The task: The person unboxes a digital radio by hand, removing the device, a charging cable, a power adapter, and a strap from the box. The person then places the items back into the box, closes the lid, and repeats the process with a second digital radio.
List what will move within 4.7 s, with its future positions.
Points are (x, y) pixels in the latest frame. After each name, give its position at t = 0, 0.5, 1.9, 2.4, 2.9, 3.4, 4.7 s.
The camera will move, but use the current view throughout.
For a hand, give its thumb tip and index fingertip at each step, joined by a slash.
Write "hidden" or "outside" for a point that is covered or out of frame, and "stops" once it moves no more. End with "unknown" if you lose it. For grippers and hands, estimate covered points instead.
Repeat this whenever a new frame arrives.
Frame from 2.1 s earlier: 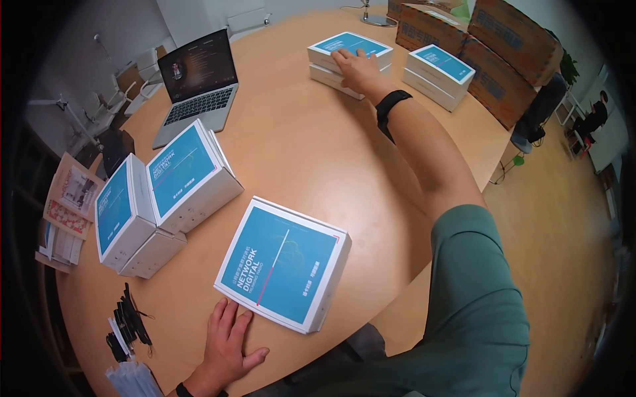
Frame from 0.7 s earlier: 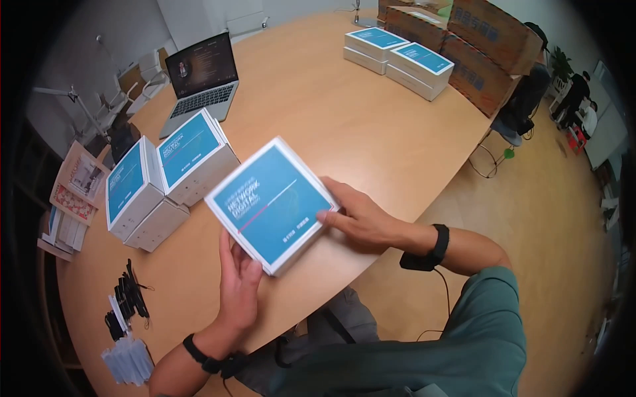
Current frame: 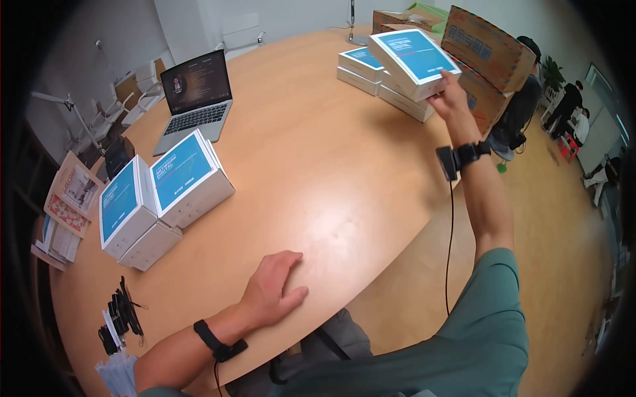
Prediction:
blue and white product box: (414, 62) (403, 56) (400, 69) stops
blue and white product box: (125, 205) (125, 205) (125, 205) (141, 201) (243, 219) (244, 210) (151, 323)
blue and white product box: (151, 245) (151, 245) (151, 245) (159, 248) (258, 277) (266, 266) hidden
blue and white product box: (189, 179) (189, 179) (192, 173) (196, 179) (338, 202) (332, 184) (312, 159)
left hand: (303, 289)/(296, 254) (305, 289)/(301, 265) (84, 236)/(100, 235) (110, 224)/(129, 213) (187, 248)/(212, 236) (193, 249)/(215, 235) (168, 356)/(130, 306)
right hand: (435, 69)/(430, 72) (429, 54)/(429, 60) (206, 138)/(215, 142) (217, 148)/(218, 156) (362, 163)/(351, 174) (346, 146)/(336, 156) (231, 332)/(232, 236)

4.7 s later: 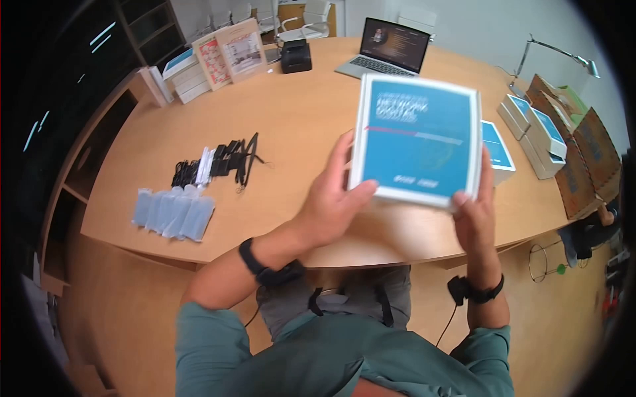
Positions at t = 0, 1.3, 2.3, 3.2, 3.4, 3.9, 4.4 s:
blue and white product box: (417, 142) (317, 199) stops
black wrist strap: hidden hidden (237, 155) (229, 135) (208, 122) (332, 175) (310, 181)
slim white plastic packet: hidden hidden hidden hidden hidden (214, 161) (245, 166)
left hand: (377, 182)/(355, 131) (290, 92)/(289, 80) (289, 171)/(286, 151) (219, 143)/(216, 146) (201, 129)/(200, 133) (315, 178)/(318, 173) (241, 152)/(236, 150)
right hand: (459, 186)/(478, 142) (357, 240)/(362, 211) (351, 243)/(357, 218) stops

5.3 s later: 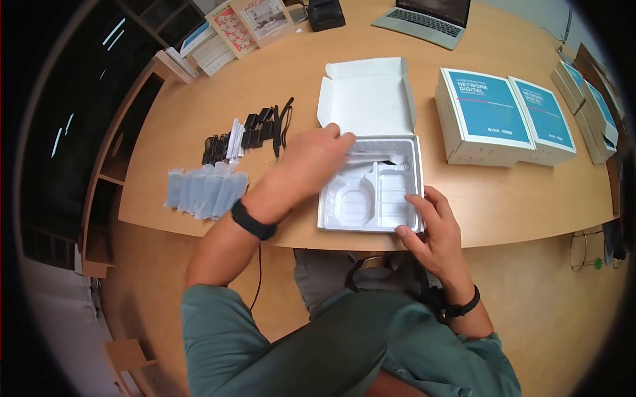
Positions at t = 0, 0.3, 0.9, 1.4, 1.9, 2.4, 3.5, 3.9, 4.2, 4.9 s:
slim white plastic packet: (368, 156) (383, 153) stops
coiled black charging cable: (210, 150) (210, 150) (210, 147) (198, 124) (363, 152) (361, 164) stops
black power adapter: hidden hidden hidden (249, 136) (249, 136) hidden (347, 152) (345, 142) (343, 142) (348, 154)
left hand: (344, 153)/(344, 148) (356, 165)/(356, 166) (218, 149)/(214, 149) (200, 135)/(198, 141) (351, 159)/(348, 153) (295, 123)/(296, 114) (351, 171)/(361, 152) (346, 160)/(355, 156) (343, 158)/(349, 152) (348, 163)/(350, 159)

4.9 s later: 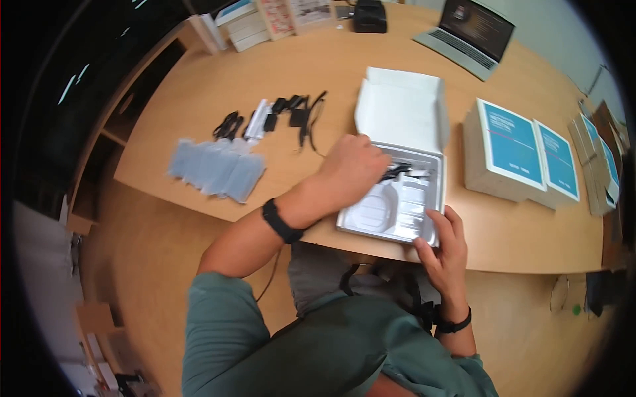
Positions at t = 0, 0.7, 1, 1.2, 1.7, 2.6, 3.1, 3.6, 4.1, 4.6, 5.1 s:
blue and white product box: (396, 185) (392, 185) (393, 185) (397, 186) (402, 166) stops
black digital radio: (245, 177) (253, 176) (269, 180) (297, 179) (435, 199) (454, 231) (473, 235) (459, 234) (452, 236) (451, 235) (446, 230)
translucent plastic sleeve: (245, 177) (253, 176) (269, 180) (299, 175) (435, 198) (457, 227) (465, 228) (453, 229) (445, 227) (442, 229) (436, 224)
left hand: (378, 168)/(380, 164) (255, 193)/(245, 164) (269, 196)/(262, 161) (301, 185)/(289, 144) (434, 219)/(432, 174) (450, 251)/(450, 195) (431, 236)/(433, 229) (417, 228)/(425, 215) (412, 220)/(419, 205) (412, 212)/(418, 208) (409, 202)/(416, 199)
right hand: (418, 241)/(432, 213) (417, 238)/(430, 213) (421, 239)/(435, 212) (416, 238)/(437, 208) (416, 243)/(439, 210) (441, 271)/(465, 213) (453, 240)/(481, 213) (445, 244)/(470, 217) (448, 247)/(470, 220) (450, 246)/(468, 216) (448, 243)/(460, 208)

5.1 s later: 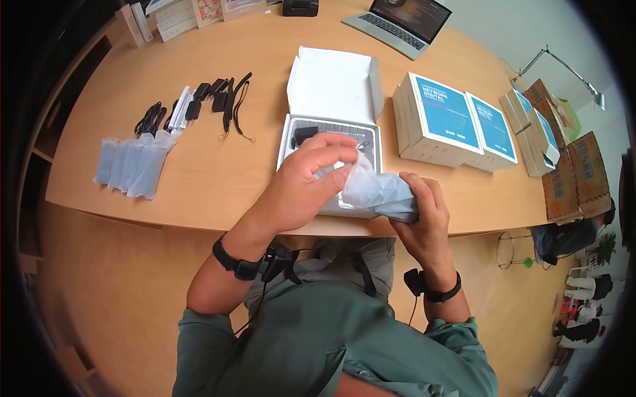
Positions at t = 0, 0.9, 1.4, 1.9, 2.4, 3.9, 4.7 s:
black digital radio: (392, 196) (390, 187) (389, 183) (375, 168) (330, 152) (380, 198) (415, 177)
translucent plastic sleeve: (380, 191) (376, 186) (373, 180) (358, 165) (390, 171) (388, 212) (413, 196)
left hand: (351, 169)/(357, 167) (368, 197)/(368, 175) (353, 180)/(357, 166) (336, 163)/(335, 140) (289, 147)/(295, 145) (369, 181)/(357, 174) (409, 182)/(412, 140)
right hand: (393, 210)/(402, 173) (386, 203)/(396, 162) (371, 213)/(409, 156) (419, 174)/(405, 152) (434, 177)/(424, 169) (394, 219)/(389, 186) (418, 189)/(415, 134)

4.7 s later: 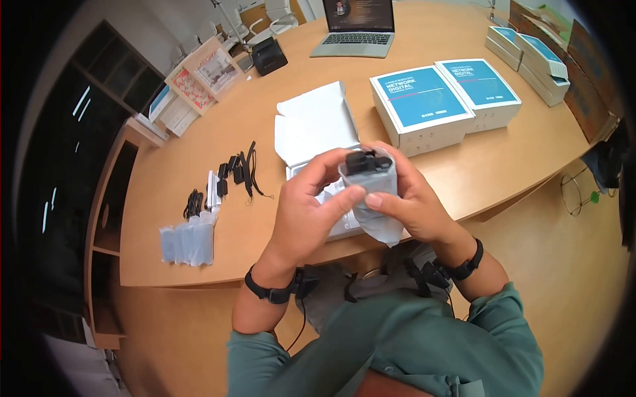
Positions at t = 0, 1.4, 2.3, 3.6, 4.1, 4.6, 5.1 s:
blue and white product box: (320, 154) (320, 154) (331, 169) (330, 186) (329, 187) (328, 185) (328, 197)
black digital radio: (371, 186) (343, 152) (361, 188) (355, 198) (355, 198) (355, 198) hidden
translucent plastic sleeve: (375, 202) (343, 145) (362, 186) (355, 198) (355, 198) (355, 198) hidden
left hand: (362, 194)/(355, 155) (352, 170)/(342, 138) (361, 198)/(347, 169) (277, 138)/(277, 138) (281, 154)/(279, 151) (285, 173)/(281, 161) (299, 205)/(289, 172)
right hand: (368, 197)/(362, 146) (355, 112)/(337, 119) (367, 233)/(373, 213) (365, 232)/(369, 211) (363, 231)/(368, 207) (364, 231)/(370, 207) (381, 221)/(386, 179)

